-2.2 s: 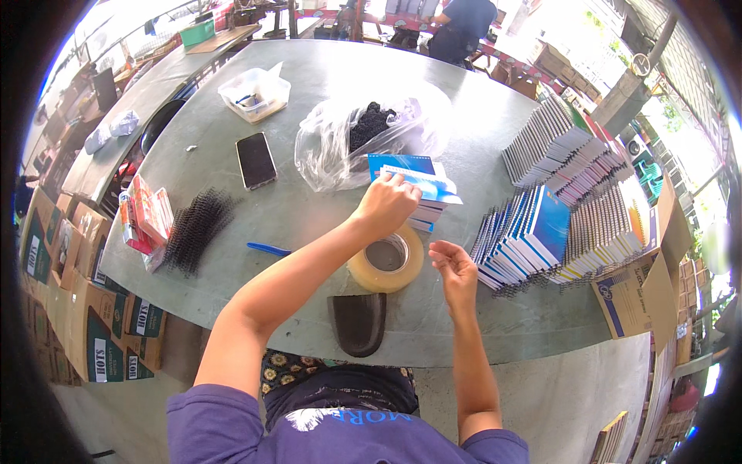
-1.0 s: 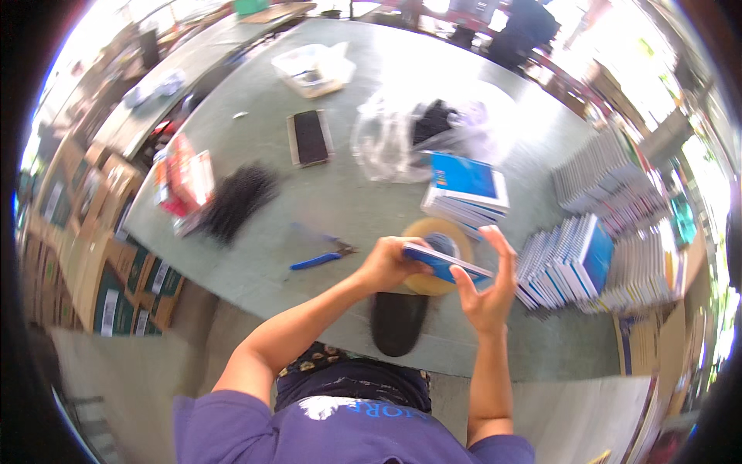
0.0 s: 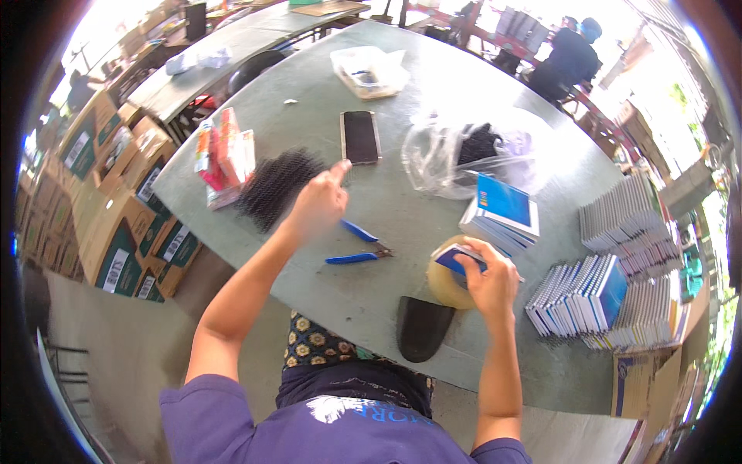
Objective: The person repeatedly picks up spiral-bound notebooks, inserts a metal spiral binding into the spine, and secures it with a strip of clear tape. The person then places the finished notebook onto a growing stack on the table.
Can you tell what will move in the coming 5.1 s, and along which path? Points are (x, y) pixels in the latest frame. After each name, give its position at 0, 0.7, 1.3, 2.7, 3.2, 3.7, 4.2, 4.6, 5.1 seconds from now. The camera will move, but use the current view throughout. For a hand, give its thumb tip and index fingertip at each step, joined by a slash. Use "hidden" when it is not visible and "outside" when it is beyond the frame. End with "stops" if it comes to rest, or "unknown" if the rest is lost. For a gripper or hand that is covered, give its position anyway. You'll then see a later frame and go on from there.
blue notebook: (457, 260) (459, 263) (458, 265) (485, 280) (487, 283) (479, 278) (479, 283) (486, 284) (487, 281)
black rubber pad: (423, 328) (423, 328) (423, 328) (451, 259) (469, 253) (414, 329) (414, 329) (414, 329) (466, 266)
black spiral coil: hidden (442, 243) (445, 241) hidden hidden (477, 261) (475, 266) (432, 234) (441, 231)
left hand: (344, 192)/(349, 177) (446, 249)/(445, 236) (445, 240)/(444, 230) (439, 271)/(474, 258) (462, 255)/(501, 236) (460, 294)/(466, 281) (469, 275)/(468, 266) (477, 285)/(475, 270) (451, 274)/(461, 253)
right hand: (465, 255)/(468, 249) (466, 257)/(465, 247) (461, 255)/(467, 242) (480, 282)/(481, 272) (476, 285)/(479, 271) (480, 282)/(484, 270) (474, 288)/(480, 274) (478, 287)/(482, 274) (482, 283)/(486, 270)

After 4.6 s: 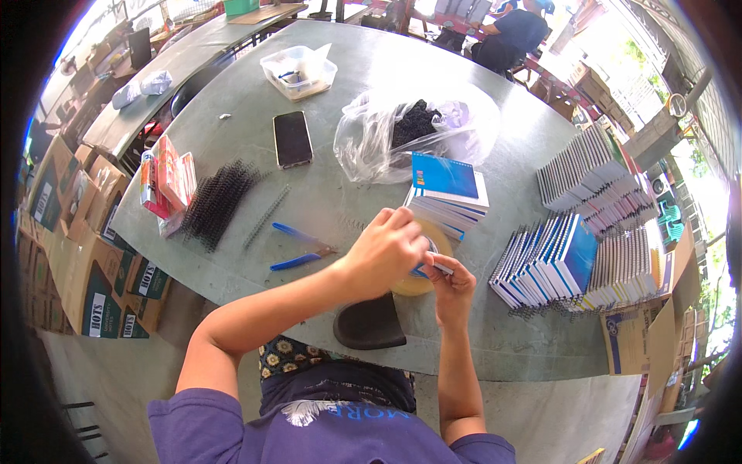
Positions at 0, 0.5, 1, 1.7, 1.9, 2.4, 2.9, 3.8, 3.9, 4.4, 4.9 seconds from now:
blue notebook: (431, 267) (432, 263) (439, 270) (413, 257) (385, 246) (386, 244) (619, 228) (580, 253) stops
blue notebook: (445, 176) (445, 176) (445, 176) (445, 176) (445, 176) (445, 176) (445, 176) (447, 177) (444, 190) (432, 250) (415, 257)
black rubber pad: (370, 324) (399, 253) (421, 257) (369, 326) stops
black spiral coil: (357, 225) (360, 221) (363, 216) (398, 242) (387, 236) (388, 232) (611, 223) (569, 238) stops
left hand: (421, 269)/(415, 255) (384, 263)/(388, 240) (398, 255)/(427, 235) (436, 279)/(449, 261) (442, 284)/(446, 270) (442, 284)/(443, 274) (443, 248)/(456, 224) (352, 268)/(354, 258) (346, 272)/(348, 260) (409, 250)/(411, 231) (403, 267)/(406, 256)
right hand: (427, 270)/(428, 257) (431, 266)/(432, 252) (427, 274)/(431, 256) (433, 274)/(434, 261) (439, 278)/(437, 268) (436, 278)/(437, 270) (589, 266)/(599, 251) (423, 207)/(429, 177) (427, 214)/(428, 188) (454, 269)/(465, 249) (418, 265)/(435, 244)

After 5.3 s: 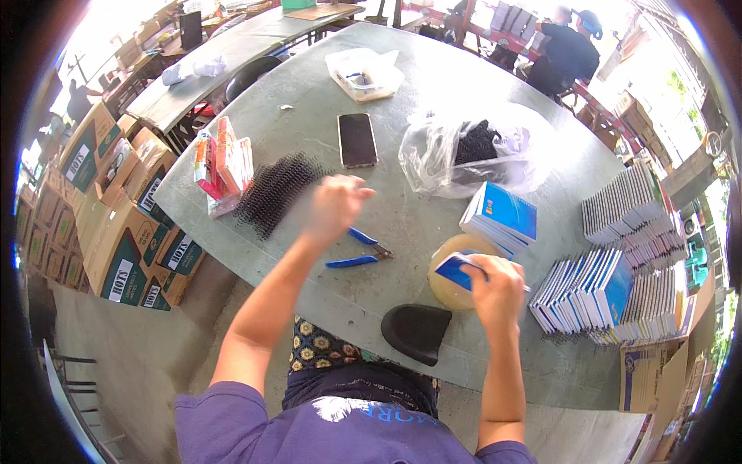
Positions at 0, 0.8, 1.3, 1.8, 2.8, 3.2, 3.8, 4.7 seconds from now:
black rubber pad: (416, 332) (416, 332) (416, 332) (416, 332) (416, 332) (416, 332) (418, 340) (437, 287)
black spiral coil: (357, 222) (439, 247) hidden hidden hidden (447, 246) (422, 244) (429, 220)
left hand: (369, 205)/(370, 191) (441, 255)/(438, 250) (443, 256)/(447, 240) (446, 249)/(446, 235) (444, 250)/(450, 249) (450, 253)/(447, 244) (428, 336)/(448, 306) (417, 278)/(439, 257)
right hand: (469, 263)/(472, 257) (465, 256)/(463, 247) (460, 253)/(461, 244) (466, 246)/(468, 238) (467, 256)/(463, 245) (457, 256)/(467, 244) (454, 253)/(461, 245) (486, 275)/(488, 266)

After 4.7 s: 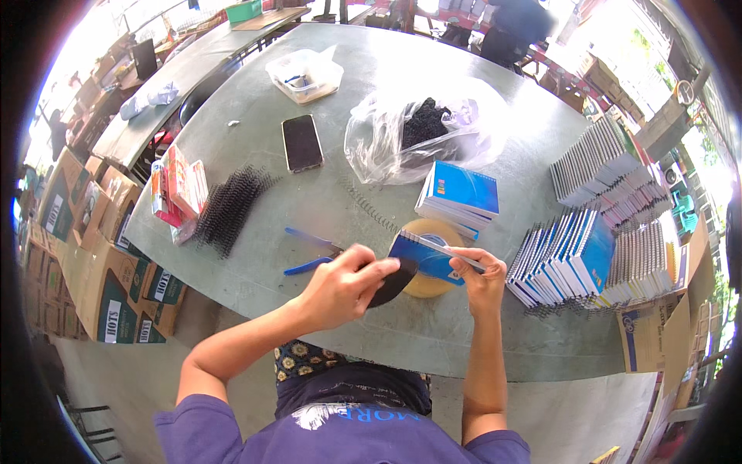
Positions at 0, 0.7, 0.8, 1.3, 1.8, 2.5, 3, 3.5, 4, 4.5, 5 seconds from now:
blue notebook: (430, 259) (418, 256) (417, 257) (415, 265) (410, 258) (406, 261) (405, 258) (416, 260) (402, 259) (404, 258) (435, 263)
black rubber pad: (390, 282) (393, 319) (393, 316) (394, 297) (368, 313) (368, 313) (368, 313) (368, 313) (368, 313) (378, 313) (384, 248)
black spiral coil: (373, 212) (377, 224) (374, 222) (372, 232) (377, 236) (401, 248) (397, 241) (402, 247) (387, 241) (366, 233) (369, 233)
left hand: (372, 274)/(389, 250) (383, 312)/(413, 292) (383, 306)/(412, 286) (384, 282)/(411, 264) (349, 277)/(349, 250) (385, 253)/(390, 242) (391, 248)/(385, 237) (383, 267)/(387, 255) (384, 241)/(393, 233) (383, 310)/(393, 277) (374, 274)/(384, 243)
right hand: (449, 260)/(451, 250) (433, 257)/(435, 248) (433, 258)/(436, 249) (438, 262)/(434, 255) (421, 255)/(426, 242) (416, 254)/(421, 244) (415, 249)/(419, 240) (412, 254)/(419, 242) (414, 251)/(418, 238) (414, 250)/(420, 242) (442, 267)/(447, 257)

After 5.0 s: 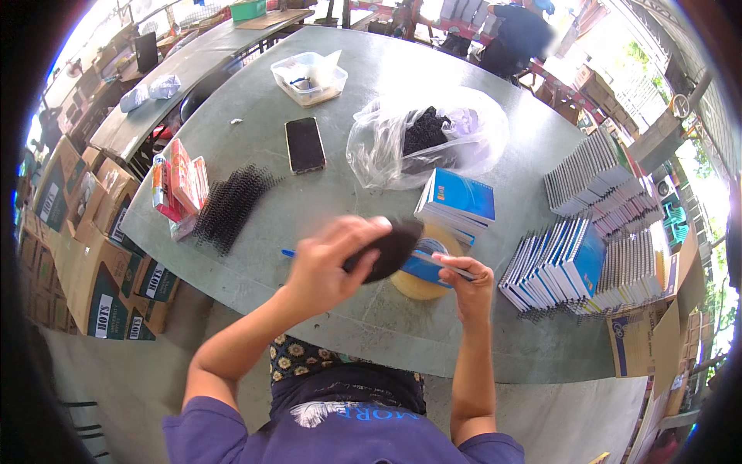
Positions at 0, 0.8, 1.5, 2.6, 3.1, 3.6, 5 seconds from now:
blue notebook: (431, 266) (429, 274) (413, 262) (424, 277) (413, 257) (437, 281) (590, 255)
black rubber pad: (386, 248) (393, 273) (390, 285) (416, 294) (374, 317) stops
black spiral coil: (371, 236) (370, 236) (369, 230) (378, 254) (402, 239) (440, 276) (579, 239)
left hand: (375, 274)/(386, 244) (374, 270)/(394, 252) (378, 277)/(398, 258) (400, 287)/(420, 270) (412, 286)/(420, 263) (437, 281)/(438, 262) (584, 232)/(611, 213)
right hand: (439, 269)/(443, 260) (432, 270)/(440, 266) (432, 262)/(438, 259) (425, 281)/(422, 264) (435, 273)/(433, 256) (443, 283)/(446, 272) (614, 287)/(607, 264)

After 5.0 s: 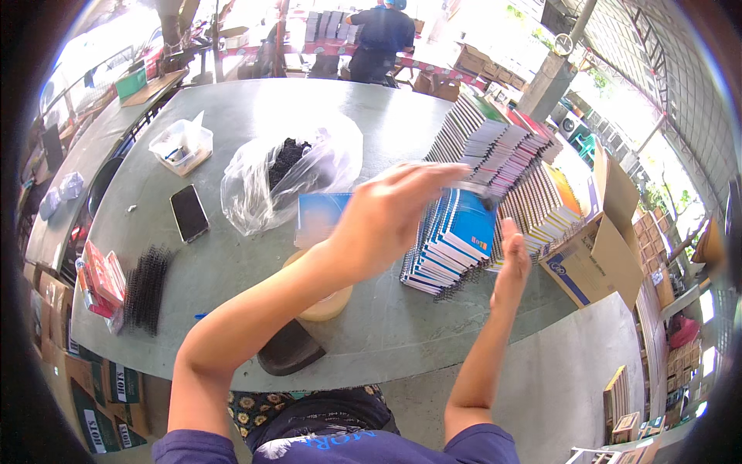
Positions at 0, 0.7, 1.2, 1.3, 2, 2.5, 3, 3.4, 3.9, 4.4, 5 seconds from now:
blue notebook: (325, 213) (337, 210) (351, 235) (334, 260) (292, 278) (284, 280) (287, 272) (282, 277) (286, 283) (280, 281) (284, 277)
black spiral coil: hidden hidden hidden hidden hidden (161, 259) (216, 274) (276, 286) (266, 274) (274, 274) (240, 276)
left hand: (428, 202)/(451, 171) (320, 222)/(329, 214) (314, 263)/(318, 252) (307, 292)/(307, 279) (170, 286)/(158, 283) (163, 272)/(161, 261) (221, 275)/(225, 240) (275, 298)/(276, 264) (268, 273)/(265, 264) (277, 289)/(269, 275) (197, 216)/(188, 207)
right hand: (511, 236)/(499, 217) (522, 265)/(522, 250) (362, 253)/(361, 237) (349, 254)/(345, 242) (301, 274)/(306, 265) (295, 269)/(291, 261) (293, 265)/(291, 260) (292, 268)/(290, 261) (293, 273)/(284, 266) (283, 272)/(286, 264) (287, 283)/(276, 268)

